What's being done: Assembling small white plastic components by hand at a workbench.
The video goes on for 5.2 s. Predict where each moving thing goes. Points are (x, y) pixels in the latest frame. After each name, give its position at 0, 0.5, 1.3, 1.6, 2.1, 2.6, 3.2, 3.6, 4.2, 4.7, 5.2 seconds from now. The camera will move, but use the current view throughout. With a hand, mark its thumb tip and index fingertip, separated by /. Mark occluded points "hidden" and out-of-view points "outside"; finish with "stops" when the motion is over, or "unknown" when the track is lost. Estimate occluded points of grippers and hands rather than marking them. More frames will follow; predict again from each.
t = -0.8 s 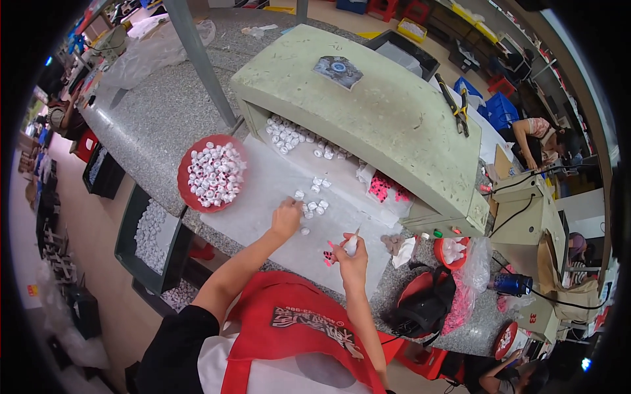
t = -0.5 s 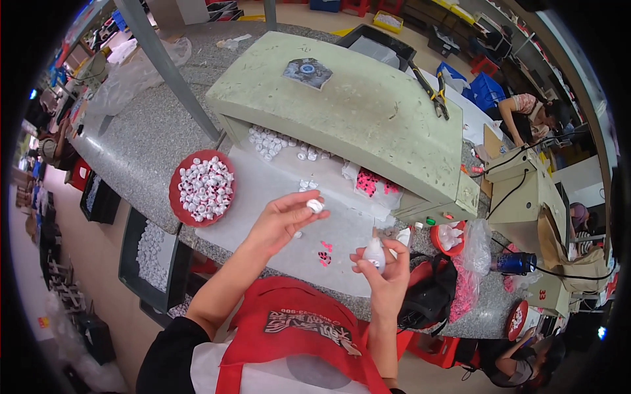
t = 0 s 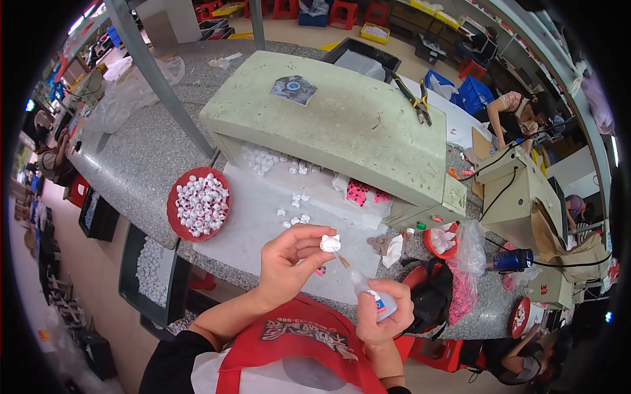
small white glue bottle: (376, 299) (372, 301) (381, 303) (379, 295) (383, 261) (384, 233) (397, 280) (409, 290) hidden hidden (336, 258)
small white plastic piece: (330, 243) (331, 246) (330, 246) (327, 247) (293, 235) (309, 209) (353, 257) (369, 264) (319, 270) (293, 273) hidden
left hand: (327, 257)/(326, 233) (325, 258)/(328, 237) (323, 257)/(329, 232) (320, 258)/(324, 232) (292, 244)/(294, 225) (306, 226)/(307, 199) (340, 273)/(351, 254) (359, 275)/(372, 256) (335, 268)/(338, 245) (287, 278)/(291, 266) (224, 217)/(220, 206)
right hand: (361, 292)/(374, 282) (359, 292)/(369, 283) (369, 294)/(379, 287) (369, 287)/(376, 278) (314, 252)/(320, 250) (357, 228)/(359, 227) (357, 268)/(366, 263) (368, 277)/(379, 262) (341, 266)/(348, 257) (296, 271)/(297, 262) (320, 261)/(328, 253)

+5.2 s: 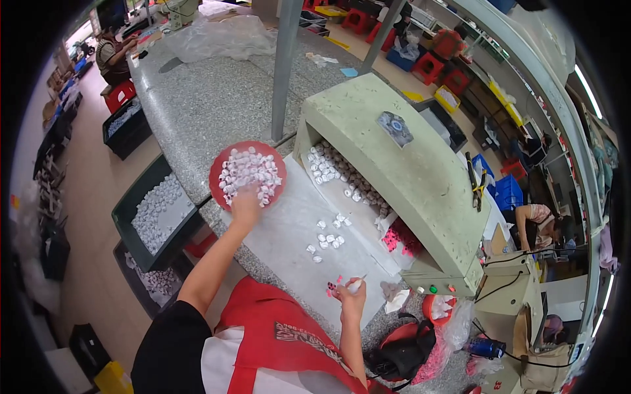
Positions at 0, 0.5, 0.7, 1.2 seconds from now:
small white glue bottle: (354, 286) (390, 294) (415, 309) (397, 347)
small white plastic piece: hidden (354, 224) (372, 257) (374, 281)
left hand: (266, 201)/(267, 189) (352, 230)/(359, 222) (371, 262)/(383, 248) (368, 291)/(379, 269)
right hand: (339, 282)/(348, 278) (380, 297)/(393, 289) (412, 312)/(424, 296) (386, 340)/(399, 333)

